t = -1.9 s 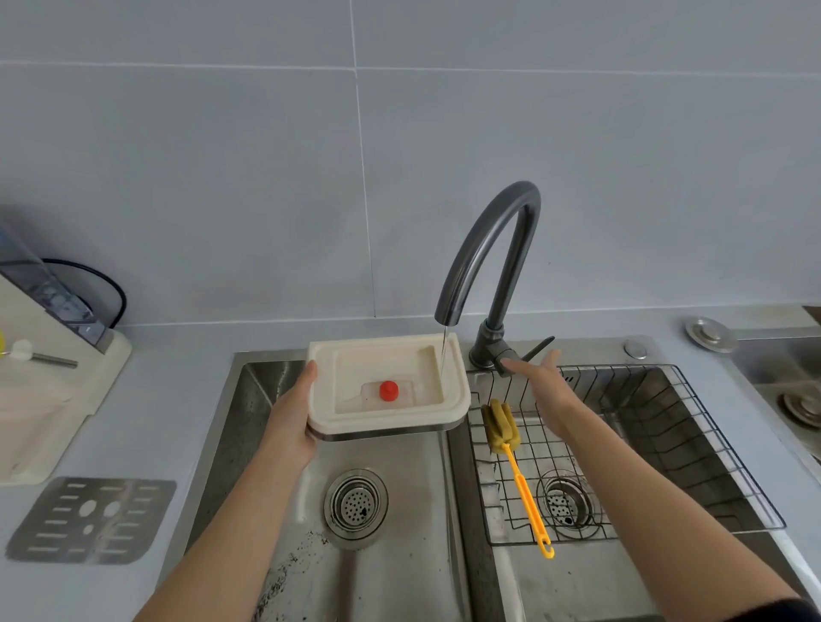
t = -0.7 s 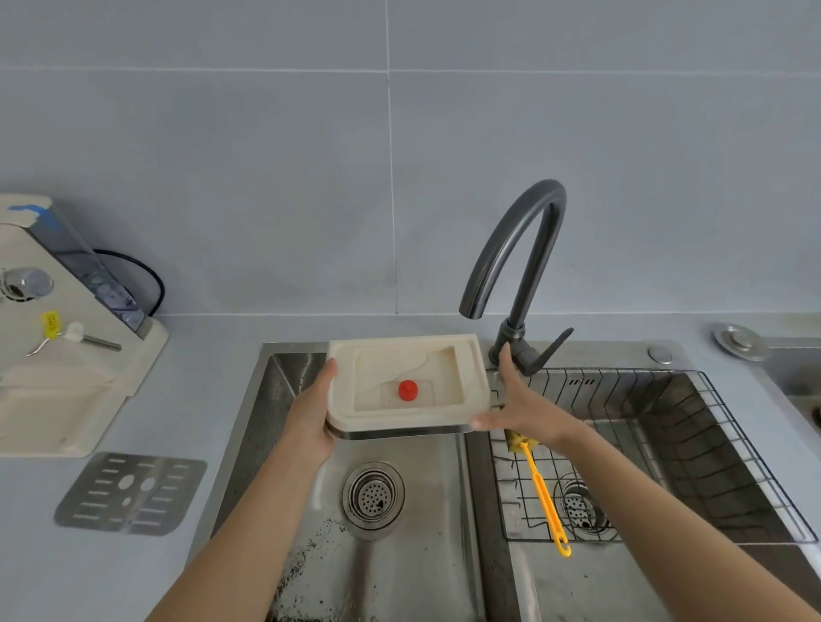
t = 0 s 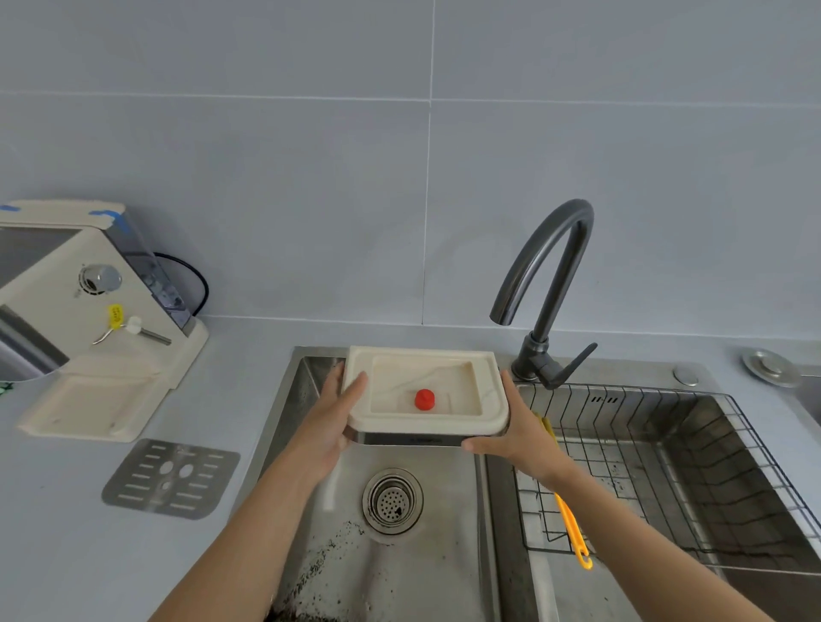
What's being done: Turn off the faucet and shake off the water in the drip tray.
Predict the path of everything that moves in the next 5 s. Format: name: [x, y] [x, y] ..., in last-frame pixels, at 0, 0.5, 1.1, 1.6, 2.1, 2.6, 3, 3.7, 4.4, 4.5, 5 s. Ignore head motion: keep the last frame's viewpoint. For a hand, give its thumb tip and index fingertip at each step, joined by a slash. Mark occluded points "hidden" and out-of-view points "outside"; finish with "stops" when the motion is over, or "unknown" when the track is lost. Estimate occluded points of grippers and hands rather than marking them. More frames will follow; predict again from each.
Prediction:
cream drip tray with red float: [425, 394] [428, 398] [422, 400] [418, 399] [417, 389] [415, 394] [413, 444] [411, 497] [410, 449] [408, 412] [402, 455]
left hand: [370, 376]/[358, 358] [393, 464]/[378, 373] [386, 457]/[376, 379] [385, 439]/[373, 372] [381, 406]/[373, 364] [377, 366]/[364, 383] [386, 396]/[357, 422] [386, 438]/[364, 486] [379, 404]/[362, 442] [371, 367]/[347, 397] [366, 414]/[349, 455]
right hand: [462, 452]/[470, 375] [466, 448]/[470, 375] [456, 445]/[466, 377] [451, 441]/[460, 385] [453, 414]/[457, 383] [452, 384]/[464, 409] [447, 404]/[471, 444] [445, 445]/[475, 478] [448, 404]/[472, 441] [454, 368]/[473, 409] [440, 408]/[467, 442]

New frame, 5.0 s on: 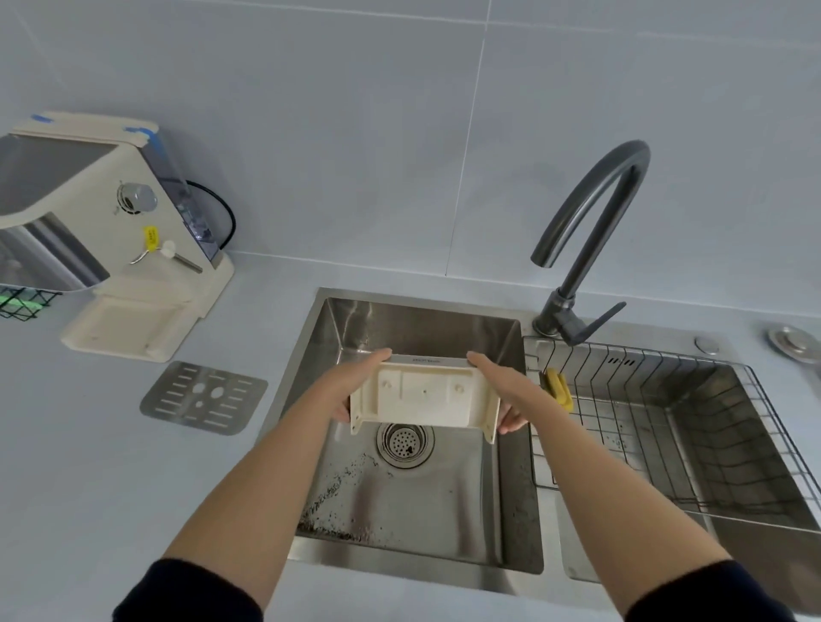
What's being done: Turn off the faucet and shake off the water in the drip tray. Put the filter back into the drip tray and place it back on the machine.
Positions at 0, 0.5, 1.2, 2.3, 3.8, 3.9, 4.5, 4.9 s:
cream drip tray with red float: [425, 392] [426, 329] [419, 321] [310, 410] [177, 476] [173, 476] [169, 485] [169, 485]
left hand: [394, 350]/[373, 389] [391, 314]/[376, 311] [352, 311]/[354, 283] [210, 427]/[227, 399] [89, 460]/[50, 471] [89, 438]/[45, 449] [144, 387]/[150, 367] [155, 388]/[161, 389]
right hand: [466, 350]/[487, 386] [488, 304]/[490, 325] [475, 334]/[469, 299] [374, 431]/[366, 395] [177, 495]/[225, 465] [180, 471]/[236, 441] [227, 397]/[232, 398] [236, 397]/[246, 395]

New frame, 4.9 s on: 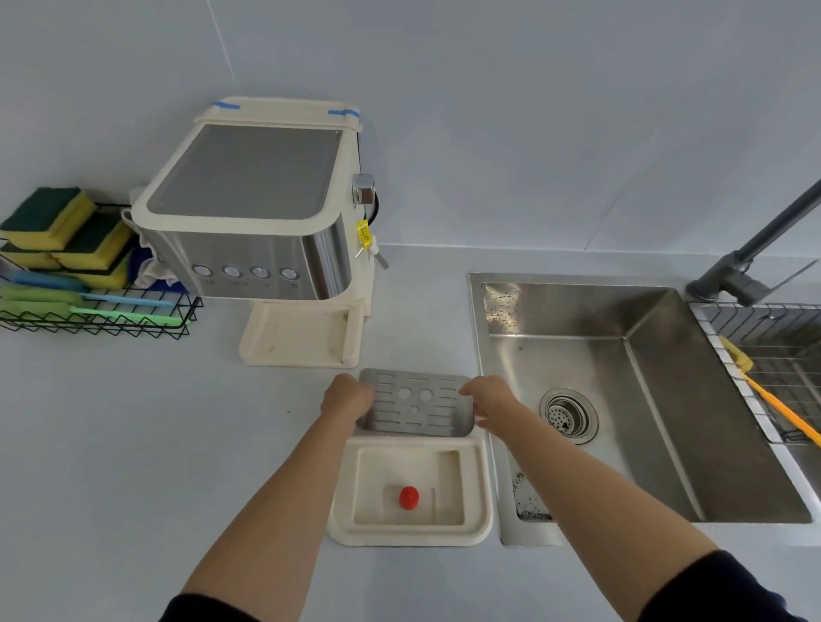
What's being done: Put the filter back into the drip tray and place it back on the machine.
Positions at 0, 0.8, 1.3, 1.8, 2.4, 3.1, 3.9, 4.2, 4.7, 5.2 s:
cream drip tray with red float: [409, 491] [409, 491] [409, 491] [409, 491] [410, 484] [408, 471] [321, 376] [299, 360] [300, 353] [302, 348]
slotted metal filter plate: [416, 403] [419, 421] [414, 477] [409, 491] [409, 488] [408, 470] [317, 370] [294, 353] [297, 345] [301, 343]
left hand: [362, 395]/[356, 395] [344, 428]/[343, 427] [336, 475]/[333, 476] [343, 477]/[344, 491] [382, 554]/[355, 463] [377, 536]/[339, 435] [288, 426]/[258, 344] [263, 397]/[240, 323] [262, 380]/[245, 312] [266, 372]/[261, 330]
right hand: [460, 394]/[467, 390] [479, 417]/[475, 407] [476, 477]/[471, 465] [456, 473]/[461, 485] [436, 544]/[476, 456] [444, 527]/[472, 424] [352, 414]/[364, 338] [323, 397]/[340, 322] [320, 381]/[348, 322] [324, 369]/[345, 329]

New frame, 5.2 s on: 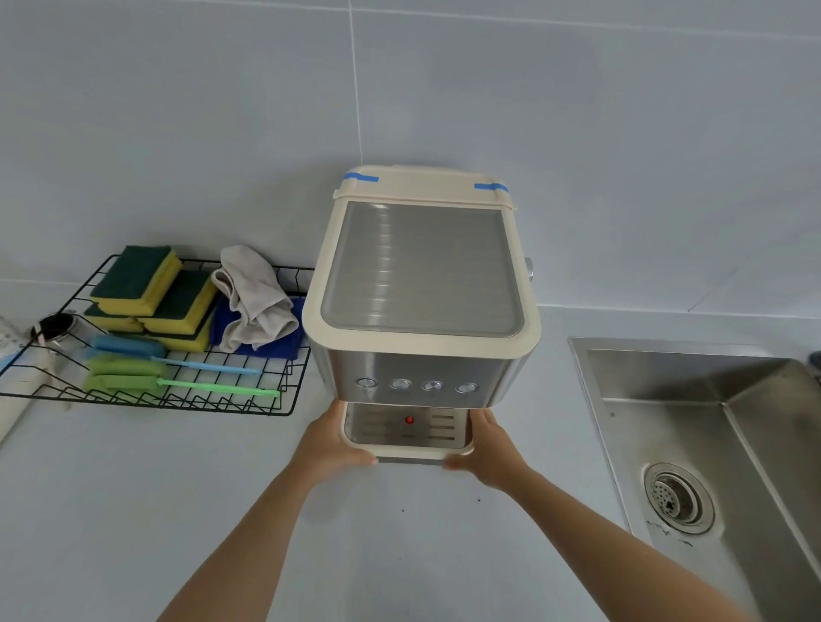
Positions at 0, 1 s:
left hand: [376, 462]/[362, 407] [372, 441]/[325, 384]
right hand: [439, 459]/[453, 407] [489, 451]/[535, 380]

